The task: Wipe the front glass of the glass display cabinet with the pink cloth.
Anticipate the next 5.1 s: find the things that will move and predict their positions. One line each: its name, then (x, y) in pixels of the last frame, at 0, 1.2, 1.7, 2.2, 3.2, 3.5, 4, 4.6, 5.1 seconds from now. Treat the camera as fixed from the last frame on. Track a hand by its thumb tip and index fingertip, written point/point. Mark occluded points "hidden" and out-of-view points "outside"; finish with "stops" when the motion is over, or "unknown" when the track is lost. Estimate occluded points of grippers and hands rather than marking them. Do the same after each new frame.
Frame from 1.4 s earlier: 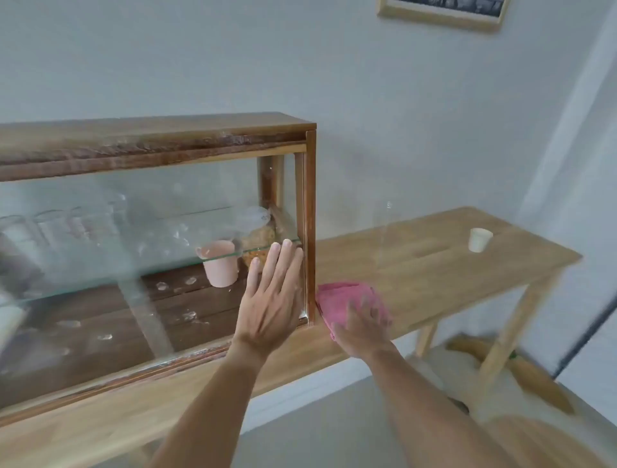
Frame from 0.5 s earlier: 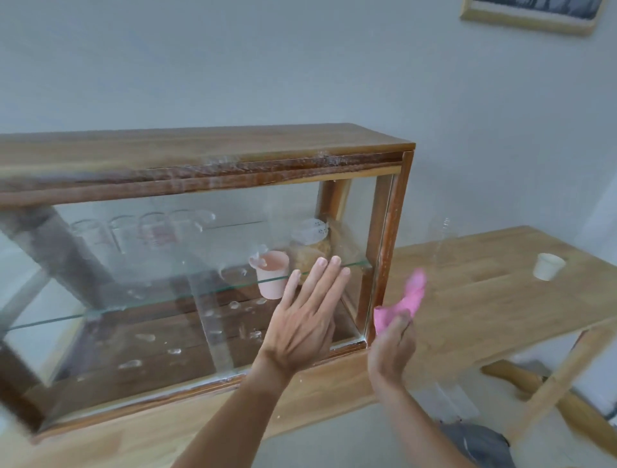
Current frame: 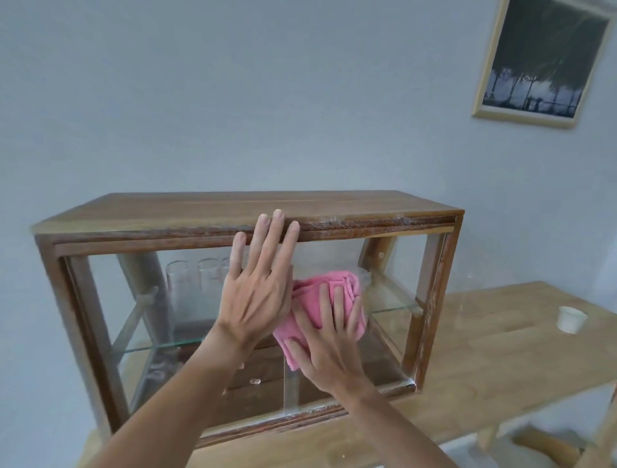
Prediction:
pink cloth: (319, 314) (321, 323) (393, 325) (401, 270) (386, 337) (316, 331) (404, 269) (402, 289) (404, 288)
left hand: (279, 261)/(287, 219) (273, 242)/(277, 206) (283, 247)/(276, 209) (270, 245)/(273, 209) (270, 247)/(274, 208) (271, 248)/(273, 209) (274, 247)/(271, 209) stops
right hand: (289, 334)/(296, 295) (303, 343)/(306, 304) (366, 336)/(384, 316) (375, 285)/(390, 255) (370, 354)/(370, 333) (298, 356)/(295, 317) (379, 284)/(393, 255) (379, 300)/(395, 293) (378, 301)/(395, 285)

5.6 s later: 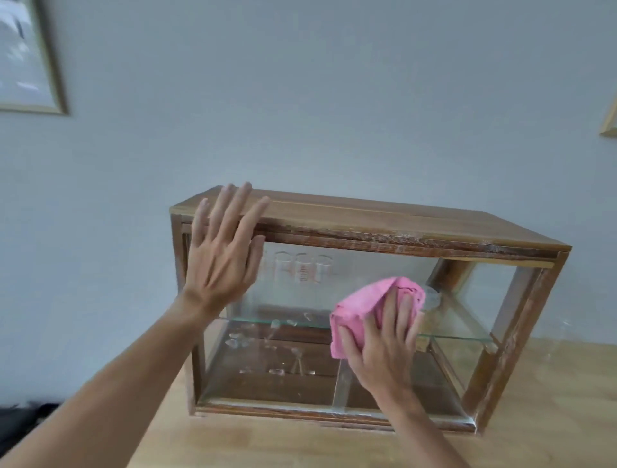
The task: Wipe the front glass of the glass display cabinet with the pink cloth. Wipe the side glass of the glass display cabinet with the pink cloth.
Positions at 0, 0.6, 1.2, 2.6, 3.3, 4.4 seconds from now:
pink cloth: (376, 313) (277, 340) (239, 349) (274, 374) (295, 385) (226, 376)
left hand: (253, 228)/(257, 194) (203, 240)/(198, 195) (182, 234)/(200, 201) (212, 243)/(199, 200) stops
right hand: (346, 323)/(367, 299) (263, 354)/(271, 321) (227, 363)/(227, 327) (244, 390)/(258, 365) (272, 392)/(294, 377) (190, 366)/(212, 371)

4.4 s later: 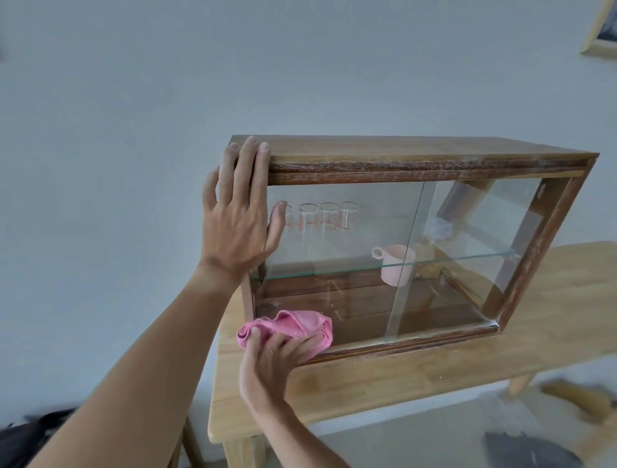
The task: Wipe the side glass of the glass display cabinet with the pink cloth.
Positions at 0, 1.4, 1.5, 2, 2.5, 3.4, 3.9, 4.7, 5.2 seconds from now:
pink cloth: (287, 332) (382, 263) (369, 310) (406, 235) (507, 232) (423, 247) (497, 236) (371, 312) (492, 280)
left hand: (277, 194)/(255, 145) (276, 193)/(252, 143) (278, 194)/(253, 144) (348, 192)/(337, 137) (391, 180)/(377, 143) (392, 174)/(373, 142) (391, 179)/(377, 136) (389, 182)/(377, 138) (386, 181)/(374, 139)
right hand: (255, 329)/(266, 332) (351, 269)/(376, 262) (345, 313)/(361, 321) (373, 237)/(411, 203) (499, 218)/(518, 220) (402, 261)/(400, 230) (473, 236)/(492, 207) (364, 331)/(354, 296) (469, 280)/(480, 275)

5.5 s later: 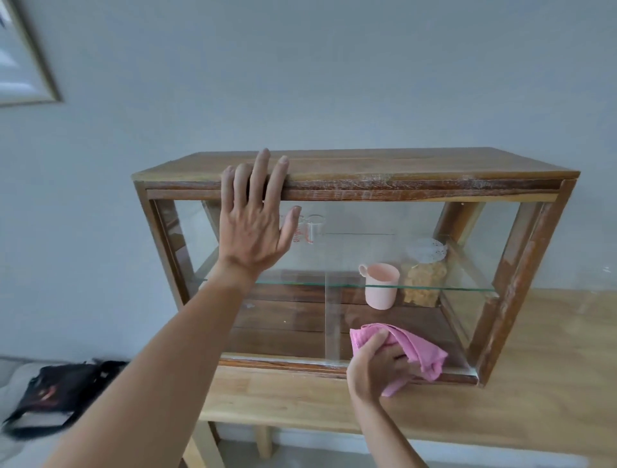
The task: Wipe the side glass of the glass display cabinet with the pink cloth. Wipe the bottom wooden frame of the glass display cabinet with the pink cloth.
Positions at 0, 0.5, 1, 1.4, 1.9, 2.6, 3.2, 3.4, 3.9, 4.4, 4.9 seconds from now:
pink cloth: (398, 352) (432, 352) (360, 354) (280, 337) (264, 305) (327, 290) (231, 324) (304, 316) (288, 247) (450, 250) (462, 348)
left hand: (295, 201)/(277, 158) (294, 200)/(277, 158) (245, 209)/(222, 163) (180, 203)/(153, 160) (174, 207)/(155, 163) (178, 207)/(158, 162) (172, 207)/(158, 164) (177, 207)/(159, 162) (178, 205)/(160, 164) (182, 203)/(149, 162) (216, 303)/(174, 285)
right hand: (384, 330)/(407, 345) (424, 325)/(455, 348) (342, 329)/(370, 344) (255, 312)/(273, 335) (228, 306)/(250, 282) (307, 299)/(325, 264) (219, 340)/(209, 307) (281, 319)/(304, 290) (261, 247)/(280, 210) (426, 250)/(459, 221) (447, 354)/(470, 336)

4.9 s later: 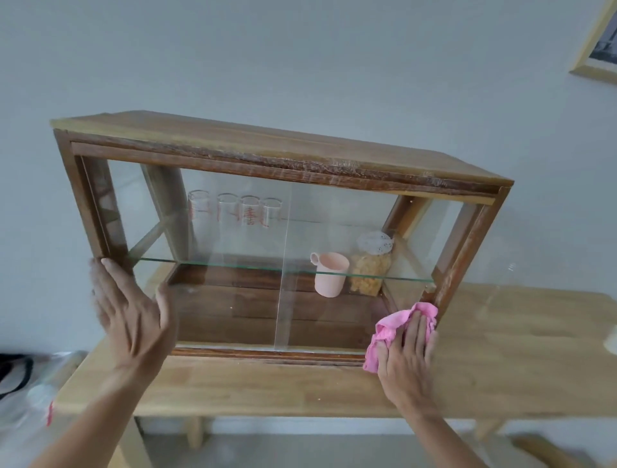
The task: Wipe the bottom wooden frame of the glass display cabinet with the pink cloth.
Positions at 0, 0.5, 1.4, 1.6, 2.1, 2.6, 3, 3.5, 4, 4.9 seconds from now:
pink cloth: (400, 333) (344, 290) (219, 325) (227, 349) (162, 360) (260, 372) (352, 377) (427, 386) (331, 393) (139, 382)
left hand: (157, 286)/(103, 263) (164, 320)/(111, 301) (120, 345)/(115, 315) (109, 358)/(115, 321) (84, 373)/(107, 357) (187, 397)/(198, 377) (286, 393)/(295, 375) (370, 408)/(368, 387) (291, 392)/(301, 371) (92, 396)/(105, 368)
right hand: (387, 339)/(408, 323) (309, 290)/(331, 265) (204, 341)/(186, 313) (218, 380)/(198, 346) (129, 382)/(128, 348) (231, 386)/(233, 347) (328, 388)/(325, 353) (400, 390)/(415, 377) (299, 418)/(308, 374) (100, 413)/(110, 363)

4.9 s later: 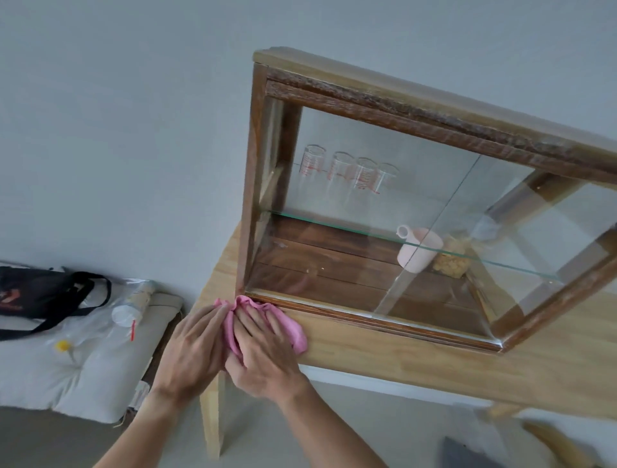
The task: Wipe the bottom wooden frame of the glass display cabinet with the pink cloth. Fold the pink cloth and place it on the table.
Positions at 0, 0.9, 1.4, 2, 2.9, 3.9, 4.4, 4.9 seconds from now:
pink cloth: (260, 327) (555, 390) (610, 387) (594, 375) outside outside outside outside
left hand: (223, 333)/(227, 309) (518, 394)/(512, 368) (561, 389)/(564, 375) (546, 389)/(554, 392) outside outside outside outside
right hand: (231, 349)/(233, 305) (530, 396)/(519, 360) (599, 415)/(608, 397) (610, 404)/(594, 379) outside outside outside outside

